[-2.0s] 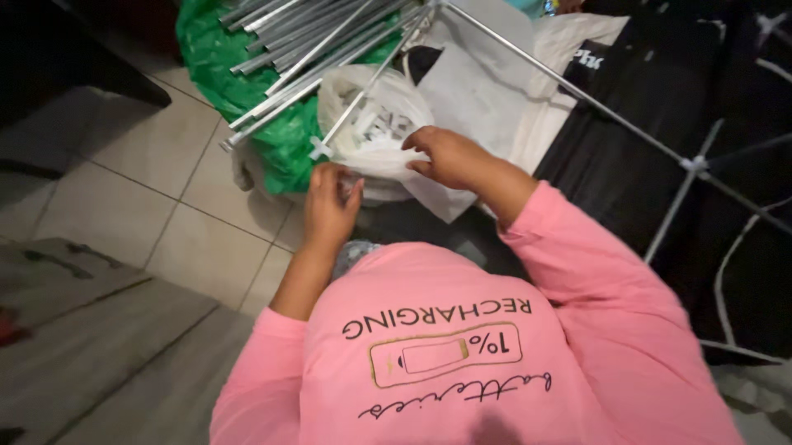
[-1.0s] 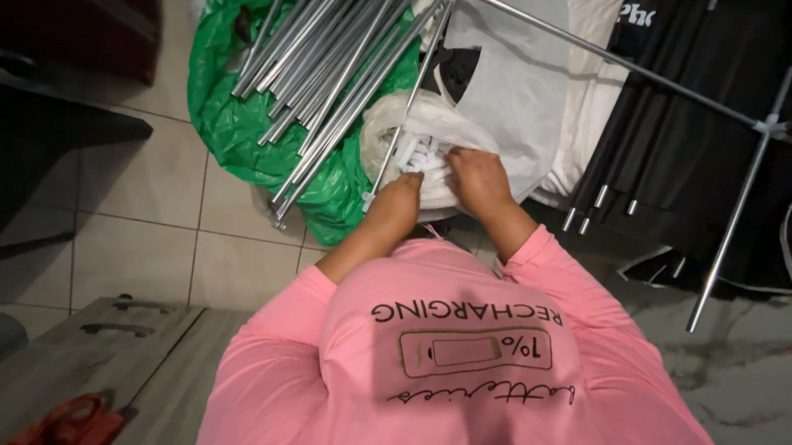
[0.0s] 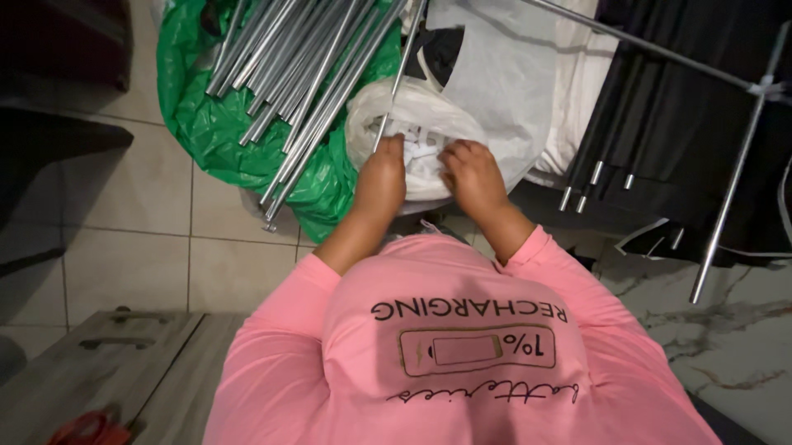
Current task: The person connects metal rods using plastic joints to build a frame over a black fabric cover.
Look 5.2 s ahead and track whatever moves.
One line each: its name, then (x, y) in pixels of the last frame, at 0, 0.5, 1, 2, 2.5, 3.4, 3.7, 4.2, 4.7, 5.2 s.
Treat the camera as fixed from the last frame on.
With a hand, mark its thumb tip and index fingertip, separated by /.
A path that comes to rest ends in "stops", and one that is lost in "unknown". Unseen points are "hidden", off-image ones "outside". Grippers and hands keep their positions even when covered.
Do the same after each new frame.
white plastic cross connector: hidden hidden hidden (421, 146) (452, 160) (679, 255) (682, 287) (672, 318) (650, 309) (621, 292)
metal rod frame with plastic joints: (764, 90) (764, 90) (764, 90) (764, 90) (764, 90) (764, 90) (764, 90) (715, 135) (687, 125) (681, 101)
left hand: (395, 159)/(400, 137) (409, 128)/(415, 97) (428, 129)/(426, 117) (409, 138)/(413, 130) (447, 155)/(456, 144) (680, 266)/(686, 247) (685, 301)/(687, 280) (670, 330)/(669, 321) (651, 322)/(649, 316) (638, 301)/(622, 297)
right hand: (444, 176)/(442, 154) (445, 164)/(453, 111) (445, 166)/(452, 119) (429, 167)/(427, 142) (464, 171)/(466, 158) (789, 325)/(788, 314) outside/(788, 292) (726, 229)/(708, 213) (677, 210)/(667, 230) (652, 196)/(641, 213)

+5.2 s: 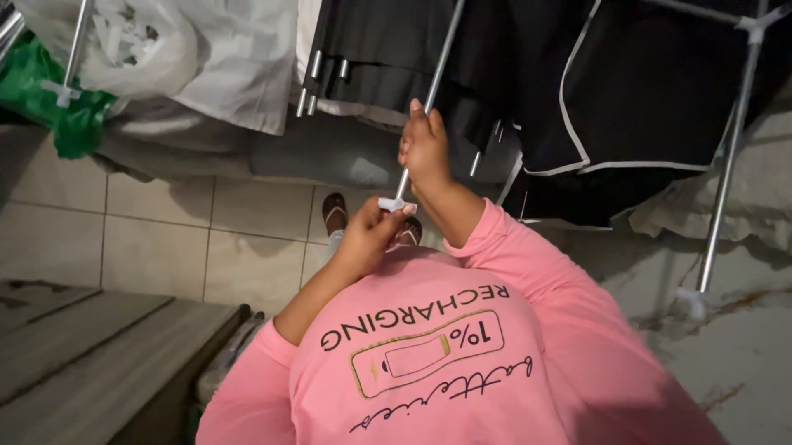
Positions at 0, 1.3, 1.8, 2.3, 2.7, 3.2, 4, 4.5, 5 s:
white plastic cross connector: (396, 205) hidden (370, 193) (380, 195) (374, 193) (380, 195) stops
metal rod frame with plastic joints: (457, 15) outside outside outside outside outside outside outside outside
left hand: (409, 211)/(403, 212) (398, 163)/(382, 164) (397, 187)/(391, 199) (402, 188)/(383, 188) (410, 194)/(402, 191) (415, 204)/(382, 172) (403, 174)/(408, 187) (411, 181)/(399, 195) (419, 199)/(404, 212)
right hand: (415, 102)/(413, 124) (421, 67)/(412, 90) (421, 76)/(411, 97) (416, 80)/(413, 100) (422, 79)/(416, 99) (428, 82)/(420, 102) (429, 89)/(422, 106) stops

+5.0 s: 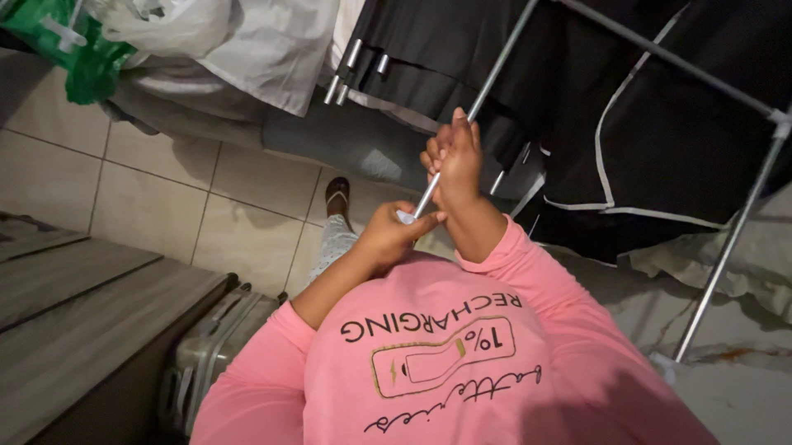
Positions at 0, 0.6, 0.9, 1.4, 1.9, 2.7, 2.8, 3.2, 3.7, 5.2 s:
white plastic cross connector: (406, 218) (407, 221) (410, 217) (429, 210) (410, 168) (406, 190) stops
metal rod frame with plastic joints: (535, 5) (540, 4) (534, 3) outside outside outside outside outside outside outside
left hand: (438, 220)/(420, 230) (436, 223)/(413, 229) (438, 217)/(419, 225) (441, 227)/(422, 215) (364, 185)/(359, 185) (148, 86)/(141, 87) (132, 66)/(107, 55) (137, 61)/(96, 19) (109, 49)/(88, 24) (22, 4)/(78, 8)
right hand: (461, 113)/(456, 132) (456, 114)/(452, 129) (458, 111)/(454, 124) (476, 98)/(465, 117) (424, 98)/(426, 105) (300, 72)/(331, 25) (257, 67)/(280, 21) (223, 79)/(240, 50) (213, 19)/outside (219, 39)/(223, 26)

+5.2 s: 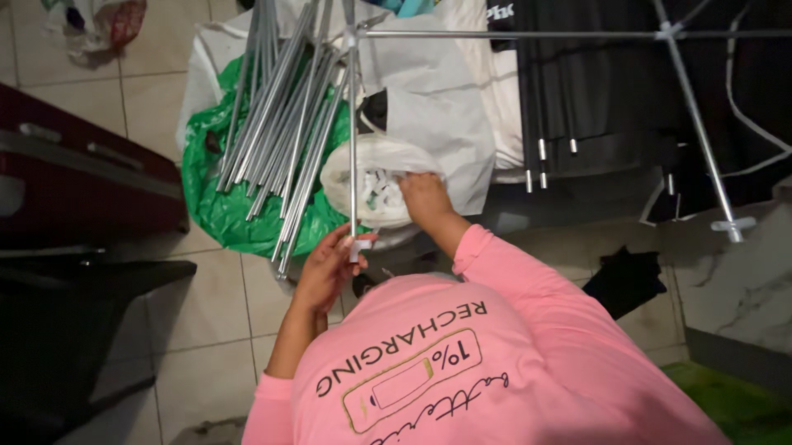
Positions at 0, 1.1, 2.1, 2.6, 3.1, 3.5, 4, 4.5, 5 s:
metal rod frame with plastic joints: (668, 33) (682, 39) (652, 48) (645, 52) (634, 77) (626, 60) stops
small bunch of silver metal rods: (312, 173) (312, 173) (312, 173) (312, 173) (312, 173) (305, 165) (301, 167) (299, 170) (283, 158)
left hand: (348, 239)/(358, 223) (344, 242)/(355, 228) (349, 243)/(357, 229) (346, 242)/(358, 226) (372, 247)/(366, 233) (308, 232)/(305, 224) (294, 226)/(290, 218) (299, 226)/(299, 218) (304, 193)/(302, 190)
right hand: (405, 192)/(403, 183) (404, 200)/(399, 188) (404, 181)/(399, 169) (409, 195)/(395, 178) (381, 216)/(370, 204) (386, 219)/(379, 207) (393, 220)/(387, 210) (392, 221)/(387, 212) (399, 223)/(393, 214)

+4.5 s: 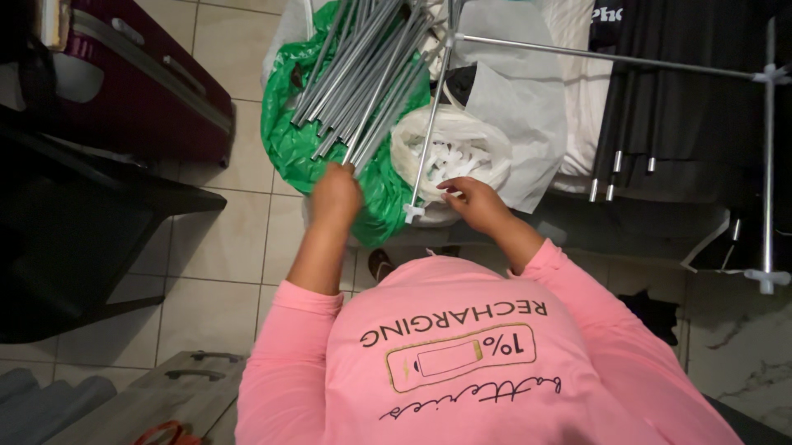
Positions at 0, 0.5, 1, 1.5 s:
silver metal rod: hidden hidden (362, 43) (339, 105)
small bunch of silver metal rods: (387, 117) (385, 97) (396, 95) (396, 95)
left hand: (351, 181)/(352, 174) (363, 150)/(361, 147) (346, 141)/(339, 134) (282, 208)/(266, 219)
right hand: (444, 198)/(440, 187) (450, 202)/(446, 191) (472, 207)/(470, 196) (455, 186)/(453, 164)

